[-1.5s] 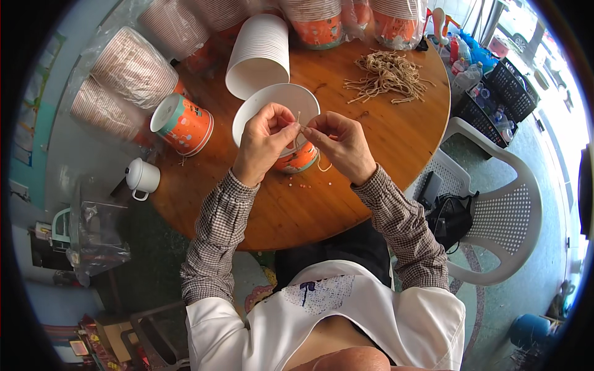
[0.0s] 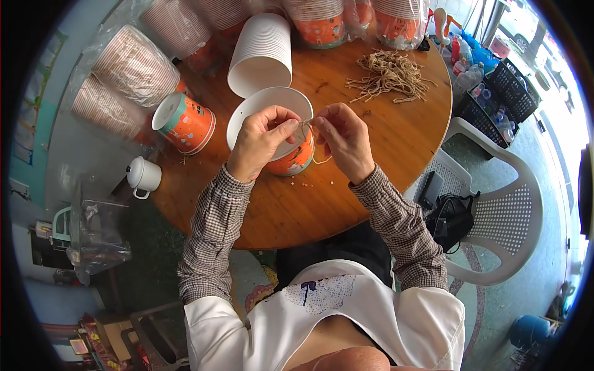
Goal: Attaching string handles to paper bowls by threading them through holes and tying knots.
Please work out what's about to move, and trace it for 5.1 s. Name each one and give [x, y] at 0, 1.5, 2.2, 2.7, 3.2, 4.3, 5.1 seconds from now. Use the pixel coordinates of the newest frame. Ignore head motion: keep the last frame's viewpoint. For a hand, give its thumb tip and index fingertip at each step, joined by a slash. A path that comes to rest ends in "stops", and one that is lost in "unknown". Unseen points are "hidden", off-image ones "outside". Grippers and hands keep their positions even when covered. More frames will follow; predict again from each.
orange paper bowl with white interior: [272, 125] [271, 125] [287, 123] [286, 121] [310, 124] stops
tan twine string: [309, 124] [333, 118] [354, 122] [380, 110] [347, 127] [334, 156] [327, 150]
left hand: [296, 120]/[300, 120] [309, 131]/[303, 131] [286, 152]/[284, 149] [256, 149]/[263, 139] [333, 155]/[344, 144] [326, 157]/[321, 158] [321, 153]/[317, 148]
right hand: [319, 120]/[319, 119] [346, 101]/[351, 89] [413, 83]/[403, 73] [469, 83]/[451, 59] [383, 101]/[371, 94] [343, 163]/[343, 155] [339, 146]/[336, 147]

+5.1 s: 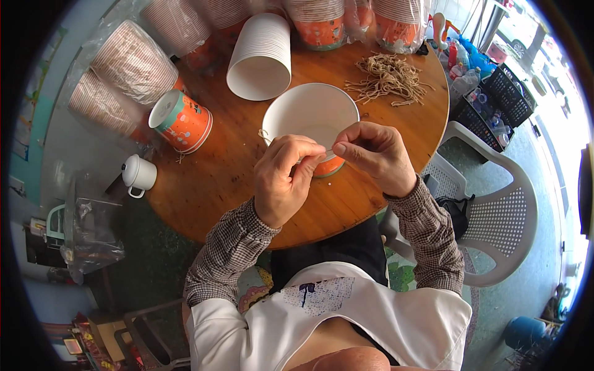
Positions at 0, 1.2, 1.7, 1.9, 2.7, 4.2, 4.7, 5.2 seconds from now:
tan twine string: [328, 151] [335, 114] [336, 114] [342, 115] [304, 132] [322, 130] [306, 134] [318, 129]
left hand: [321, 153]/[318, 149] [324, 157]/[331, 138] [326, 156]/[330, 142] [322, 158]/[321, 151] [308, 142]/[302, 135] [309, 149]/[305, 148] [304, 136]/[302, 133] [311, 136]/[310, 126]
right hand: [339, 147]/[336, 148] [348, 156]/[345, 152] [334, 155]/[336, 152] [347, 148]/[348, 140] [315, 157]/[315, 148] [333, 132]/[330, 126] [327, 144]/[321, 138] [330, 145]/[325, 138]

